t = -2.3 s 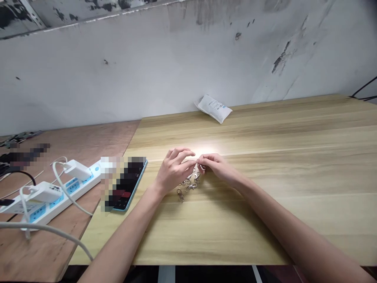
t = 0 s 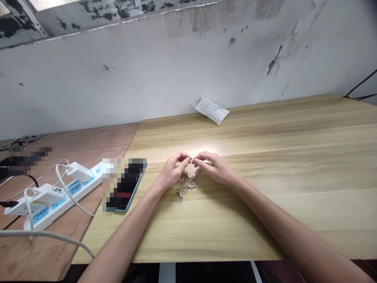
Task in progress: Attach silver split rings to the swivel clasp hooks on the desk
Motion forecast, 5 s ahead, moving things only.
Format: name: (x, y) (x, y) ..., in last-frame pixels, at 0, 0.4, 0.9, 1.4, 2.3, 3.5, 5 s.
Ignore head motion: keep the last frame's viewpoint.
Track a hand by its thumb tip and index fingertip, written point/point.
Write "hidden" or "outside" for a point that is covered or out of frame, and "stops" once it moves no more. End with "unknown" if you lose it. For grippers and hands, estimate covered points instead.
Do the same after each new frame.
silver swivel clasp: (194, 161) (199, 164) (196, 165) (192, 166) (207, 161) hidden hidden
left hand: (190, 159)/(192, 162) (194, 166)/(199, 164) (191, 162)/(193, 163) (191, 165)/(192, 166) (197, 178)/(197, 177) (193, 163)/(194, 161) (193, 165)/(195, 164)
right hand: (195, 161)/(193, 167) (199, 163)/(205, 173) (196, 164)/(199, 173) (194, 165)/(190, 168) (203, 162)/(200, 161) (194, 164)/(194, 169) (195, 165)/(190, 166)

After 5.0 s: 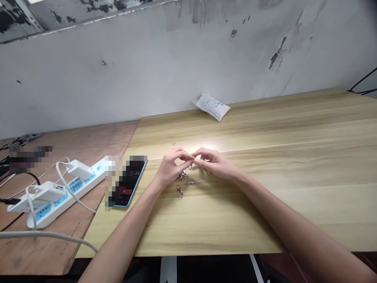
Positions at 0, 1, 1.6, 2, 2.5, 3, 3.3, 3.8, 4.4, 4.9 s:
right hand: (195, 161)/(190, 162) (194, 159)/(191, 166) (194, 157)/(200, 169) (195, 162)/(188, 155) (195, 161)/(192, 158) (194, 160)/(194, 162) (193, 159)/(193, 164) (198, 158)/(193, 163) (195, 158)/(192, 157) (198, 161)/(195, 165)

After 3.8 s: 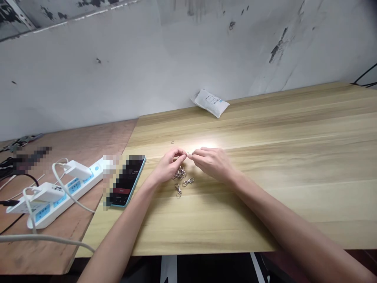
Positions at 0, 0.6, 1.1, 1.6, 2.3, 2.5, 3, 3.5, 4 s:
silver swivel clasp: (190, 155) (188, 157) (188, 159) (189, 158) (199, 150) (197, 145) (197, 145) (197, 145) hidden
silver split ring: (187, 154) (187, 154) hidden hidden (181, 156) (179, 153) (178, 152) hidden hidden
left hand: (187, 155)/(188, 158) (187, 155)/(188, 158) (186, 160)/(189, 163) (187, 158)/(189, 161) (181, 157)/(182, 159) (180, 157)/(182, 159) (174, 151)/(176, 146) (194, 161)/(189, 150) (198, 160)/(193, 152)
right hand: (196, 157)/(191, 162) (193, 157)/(190, 155) (196, 160)/(193, 164) (195, 160)/(189, 159) (206, 152)/(200, 151) (206, 154)/(201, 155) (205, 149)/(201, 149) (197, 149)/(194, 140) (198, 150)/(192, 144)

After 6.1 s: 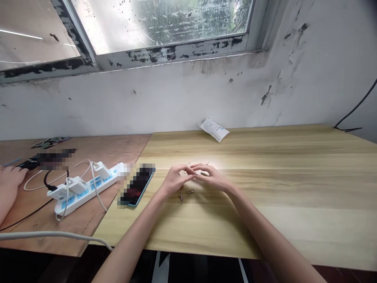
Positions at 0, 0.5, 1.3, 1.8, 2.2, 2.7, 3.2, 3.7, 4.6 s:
silver swivel clasp: hidden (195, 172) (193, 173) (195, 171) (191, 175) (210, 170) hidden hidden hidden
left hand: (197, 175)/(194, 176) (195, 173)/(195, 175) (190, 173)/(190, 175) (190, 173)/(191, 175) (188, 174)/(189, 176) (186, 183)/(186, 181) (187, 178)/(187, 181) (192, 174)/(192, 177) (193, 180)/(192, 179)
right hand: (195, 175)/(190, 173) (196, 171)/(194, 174) (196, 171)/(196, 174) (197, 171)/(196, 173) (194, 176)/(191, 179) (205, 169)/(204, 172) (202, 171)/(201, 174) (193, 178)/(192, 179) (193, 177)/(191, 180)

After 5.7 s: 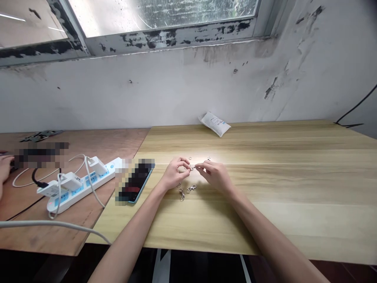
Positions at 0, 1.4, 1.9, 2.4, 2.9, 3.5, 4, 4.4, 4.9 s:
left hand: (191, 171)/(191, 173) (182, 178)/(183, 181) (189, 180)/(189, 182) (188, 178)/(188, 178) (189, 179)/(189, 179) (187, 181)/(188, 182) (188, 183)/(189, 182) (189, 185)/(190, 185) (185, 180)/(187, 180)
right hand: (198, 167)/(194, 169) (199, 174)/(196, 171) (194, 178)/(190, 179) (191, 183)/(190, 183) (188, 181)/(188, 180) (189, 182)/(184, 181) (191, 182)/(188, 183) (189, 186)/(186, 182) (190, 183)/(190, 183)

